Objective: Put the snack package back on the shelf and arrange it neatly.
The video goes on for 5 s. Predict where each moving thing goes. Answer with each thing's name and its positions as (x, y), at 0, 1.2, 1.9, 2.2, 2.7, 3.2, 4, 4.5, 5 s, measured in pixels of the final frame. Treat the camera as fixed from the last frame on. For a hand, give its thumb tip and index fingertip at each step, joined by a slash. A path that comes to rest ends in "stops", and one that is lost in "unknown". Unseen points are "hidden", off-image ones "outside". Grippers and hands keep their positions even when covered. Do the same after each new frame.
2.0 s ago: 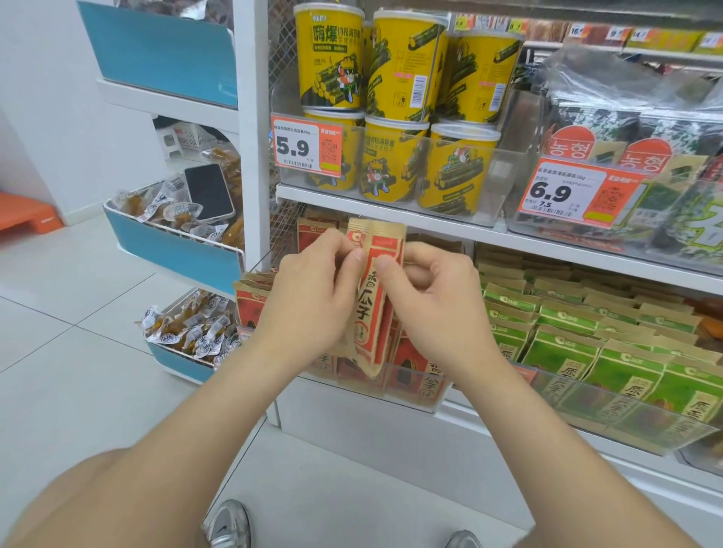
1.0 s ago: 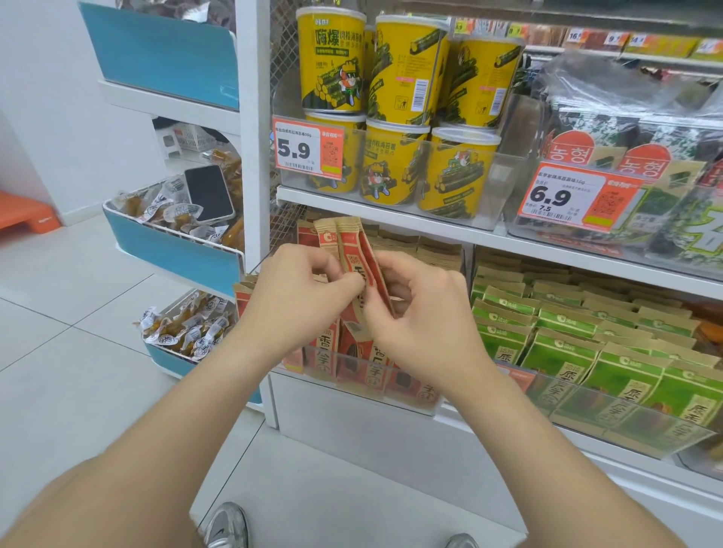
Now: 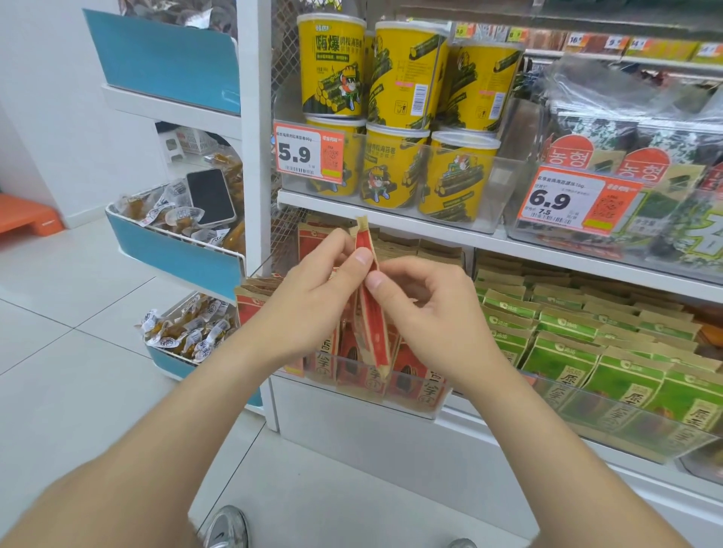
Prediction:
red sunflower seed packet: (371, 303) (353, 275) (389, 230) (387, 231) (392, 252) (353, 235) (289, 270) (291, 267) (287, 258)
left hand: (370, 248)/(366, 273) (338, 222)/(347, 256) (368, 280)/(375, 294) (365, 279)/(371, 293) (374, 264)/(390, 262) (288, 231)/(301, 230) (257, 273)/(267, 279) (258, 281)/(272, 285) (263, 271)/(271, 263)
right hand: (374, 277)/(365, 278) (357, 294)/(367, 279) (398, 246)/(383, 275) (394, 250)/(382, 276) (340, 299)/(426, 200) (374, 236)/(393, 236) (309, 265)/(307, 263) (289, 280)/(299, 257) (302, 253)/(296, 257)

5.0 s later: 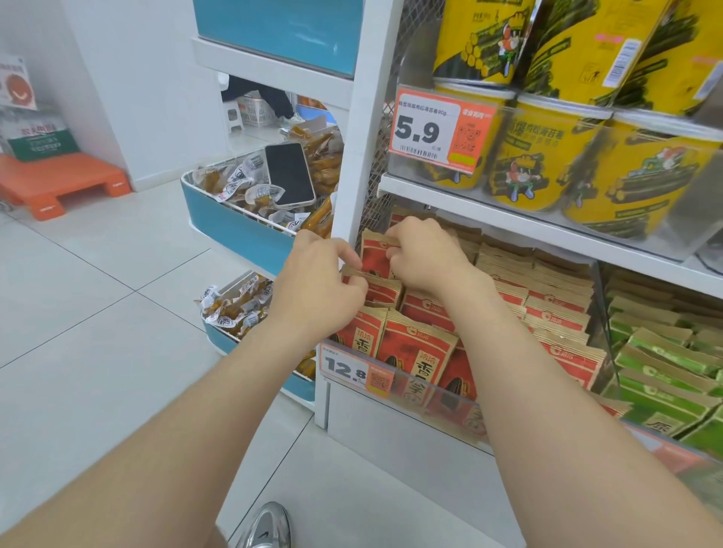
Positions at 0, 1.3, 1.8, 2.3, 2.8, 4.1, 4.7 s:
red sunflower seed packet: hidden (389, 259) (533, 254) (576, 306) (583, 331) (601, 260) (605, 233)
left hand: (356, 271)/(365, 262) (355, 265)/(373, 269) (385, 260)/(412, 249) (559, 241)/(574, 219) (622, 254)/(609, 273) (579, 299)/(616, 251) (578, 305)/(600, 236)
right hand: (396, 252)/(387, 255) (417, 251)/(414, 259) (608, 203)/(598, 210) (662, 222)/(628, 241) (643, 250)/(615, 279) (619, 250)/(581, 290) (600, 270)/(577, 292)

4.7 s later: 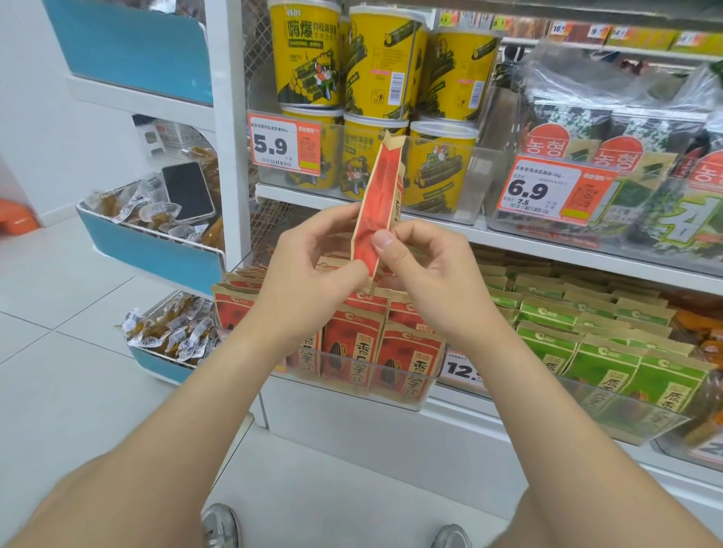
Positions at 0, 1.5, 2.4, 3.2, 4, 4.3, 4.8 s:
red sunflower seed packet: (378, 209) (369, 235) (371, 314) (365, 316) (355, 286) (353, 275) (356, 272)
left hand: (368, 261)/(379, 211) (363, 257)/(360, 243) (372, 268)/(359, 258) (358, 252)/(354, 274) (346, 273)/(337, 299) (338, 265)/(335, 287) (341, 261)/(335, 284)
right hand: (379, 234)/(377, 253) (347, 309)/(375, 303) (391, 265)/(384, 296) (386, 262)/(390, 297) (363, 263)/(354, 266) (364, 280)/(347, 261) (370, 269)/(350, 251)

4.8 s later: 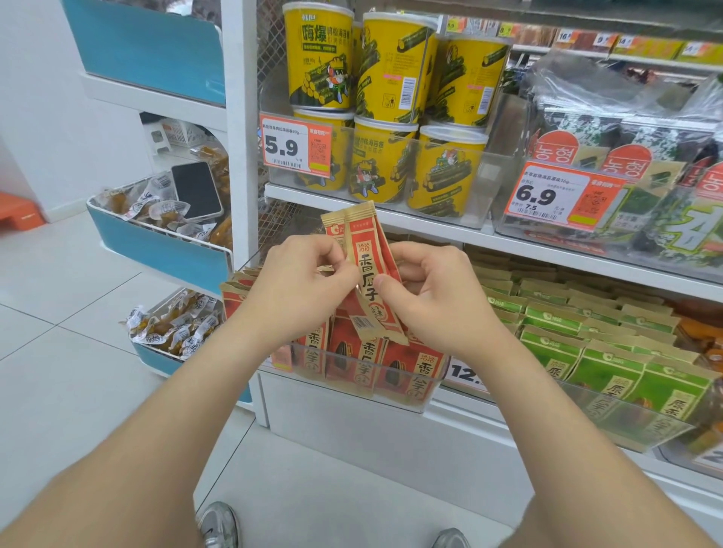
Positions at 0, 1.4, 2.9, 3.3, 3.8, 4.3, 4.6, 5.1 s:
red sunflower seed packet: (365, 273) (365, 228) (373, 297) (380, 289) (377, 254) (385, 260) (372, 255) (355, 240)
left hand: (350, 262)/(344, 284) (351, 236)/(350, 219) (372, 252)/(360, 278) (365, 257)/(383, 269) (359, 244)/(376, 235) (369, 251)/(371, 248) (351, 232)/(355, 234) (342, 230)/(345, 238)
right hand: (379, 270)/(360, 252) (371, 253)/(402, 231) (381, 240)/(381, 243) (385, 234)/(377, 237) (373, 257)/(364, 233) (389, 228)/(383, 246) (375, 236)/(370, 230) (364, 253)/(365, 242)

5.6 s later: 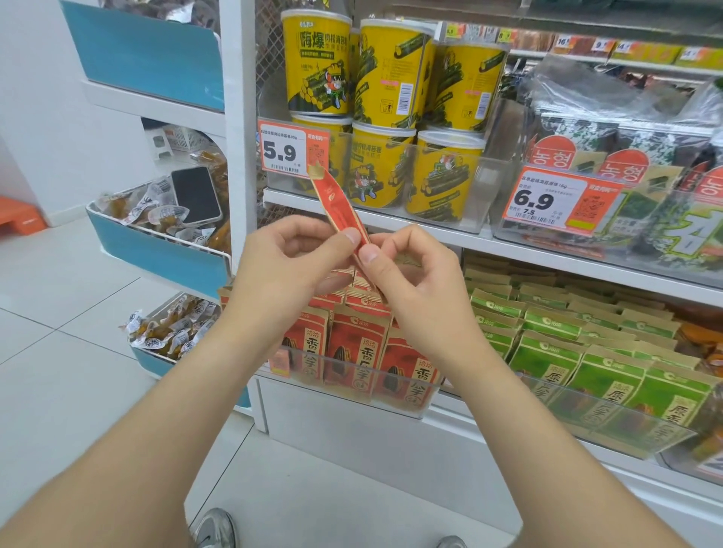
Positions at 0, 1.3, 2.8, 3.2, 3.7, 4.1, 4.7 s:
red sunflower seed packet: (342, 220) (334, 244) (275, 255) (280, 263) hidden hidden hidden
red sunflower seed packet: hidden hidden hidden hidden hidden (276, 248) (341, 232)
left hand: (349, 236)/(341, 241) (318, 216)/(301, 202) (242, 268)/(258, 274) (242, 268)/(255, 280) (243, 268)/(261, 278) (244, 268)/(258, 273) (279, 232)/(282, 206)
right hand: (369, 249)/(381, 269) (373, 254)/(357, 234) (297, 249)/(290, 247) (297, 255)/(304, 268) (287, 240)/(299, 255) (299, 249)/(287, 248) (369, 190)/(366, 175)

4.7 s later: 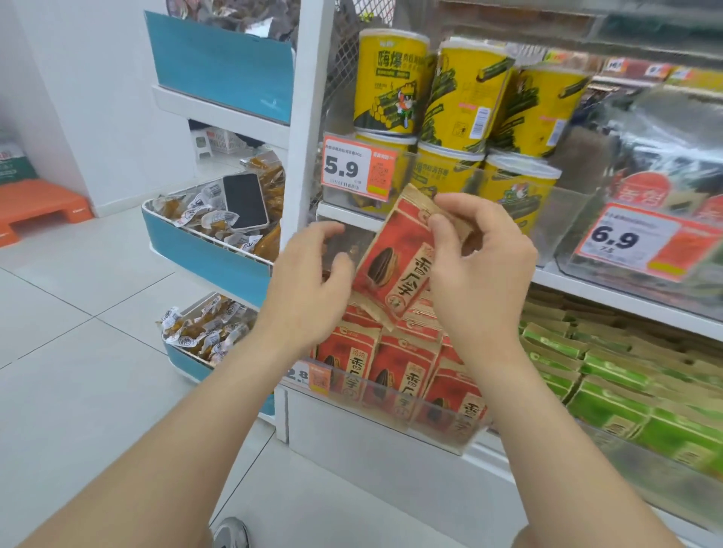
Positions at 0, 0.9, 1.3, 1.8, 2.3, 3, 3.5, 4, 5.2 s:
red sunflower seed packet: (407, 258) (471, 321) (482, 321) (464, 316) (464, 277) (474, 255) (465, 256) (463, 256) (459, 293)
left hand: (339, 251)/(342, 223) (473, 254)/(475, 265) (486, 261)/(480, 273) (455, 264)/(467, 287) (458, 255)/(458, 262) (453, 298)/(463, 251) (438, 291)/(446, 261) (437, 295)/(446, 263) (441, 303)/(441, 289)
right hand: (441, 216)/(439, 201) (493, 252)/(474, 263) (499, 251)/(472, 267) (486, 261)/(464, 274) (476, 261)/(469, 285) (466, 271)/(483, 302) (455, 302)/(474, 306) (445, 327)/(470, 308) (418, 339)/(490, 236)

